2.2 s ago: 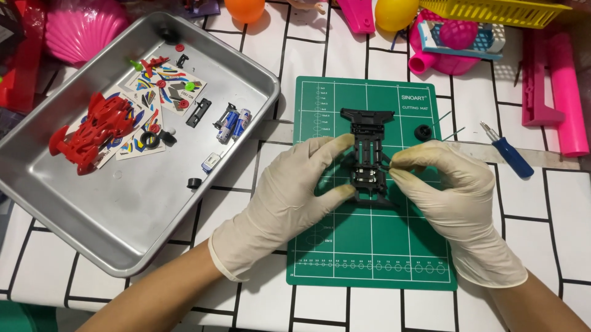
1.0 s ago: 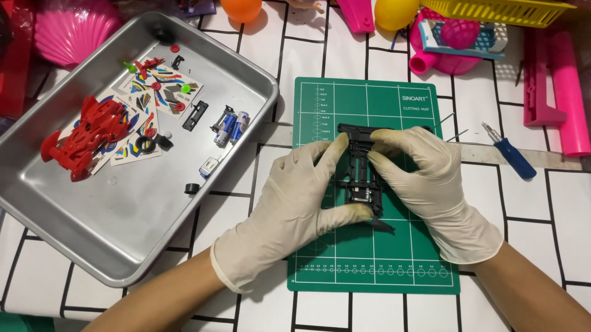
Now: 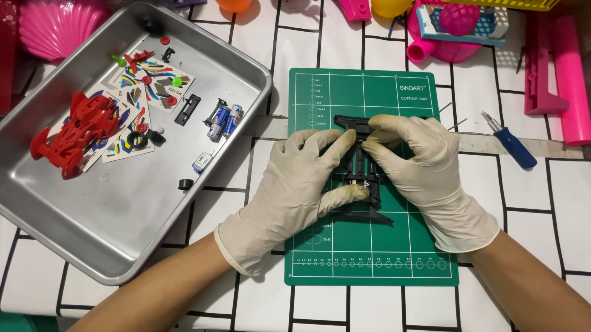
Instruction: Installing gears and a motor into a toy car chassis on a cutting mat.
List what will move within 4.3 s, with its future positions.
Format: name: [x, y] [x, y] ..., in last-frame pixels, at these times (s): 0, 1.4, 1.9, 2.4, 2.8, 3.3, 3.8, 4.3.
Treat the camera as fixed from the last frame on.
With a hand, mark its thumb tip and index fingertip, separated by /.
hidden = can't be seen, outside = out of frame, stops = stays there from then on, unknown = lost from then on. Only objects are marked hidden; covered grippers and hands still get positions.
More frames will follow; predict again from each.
left hand: [367, 196]/[354, 131] [375, 206]/[356, 128] [370, 205]/[354, 131] [366, 206]/[353, 135] [360, 191]/[350, 135] [308, 172]/[348, 134] [298, 174]/[352, 139] [263, 137]/[314, 108]
right hand: [362, 138]/[371, 124] [373, 138]/[374, 121] [384, 143]/[381, 127] [379, 150]/[378, 136] [378, 150]/[379, 137] [394, 152]/[386, 142] [396, 151]/[383, 144] [392, 151]/[381, 145]

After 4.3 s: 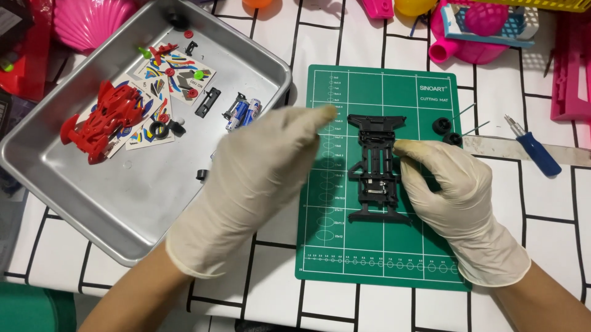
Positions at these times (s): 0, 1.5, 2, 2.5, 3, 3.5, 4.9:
black rectangular gear cover: [207, 102] [343, 144] [369, 160] [394, 176] [387, 132] [381, 128] [375, 134]
left hand: [280, 133]/[334, 106] [329, 150]/[328, 147] [380, 181]/[380, 184] [383, 166]/[389, 171] [357, 184]/[359, 156] [344, 183]/[364, 163] [357, 153]/[362, 126]
right hand: [409, 153]/[398, 146] [399, 157]/[403, 158] [405, 168]/[403, 169] [409, 160]/[410, 166] [400, 138]/[404, 140] [396, 134]/[395, 133] [389, 140]/[389, 138]

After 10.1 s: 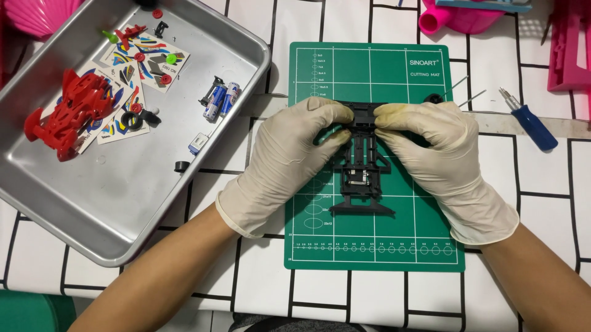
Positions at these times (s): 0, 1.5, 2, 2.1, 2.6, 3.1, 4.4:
left hand: [346, 135]/[350, 118] [347, 131]/[351, 115] [346, 131]/[349, 117] [346, 132]/[350, 117] [339, 133]/[345, 100] [338, 128]/[340, 108] [334, 129]/[336, 109]
right hand: [374, 125]/[379, 124] [378, 123]/[373, 121] [382, 125]/[374, 122] [386, 126]/[373, 121] [388, 129]/[381, 110] [381, 133]/[375, 118] [378, 136]/[373, 118]

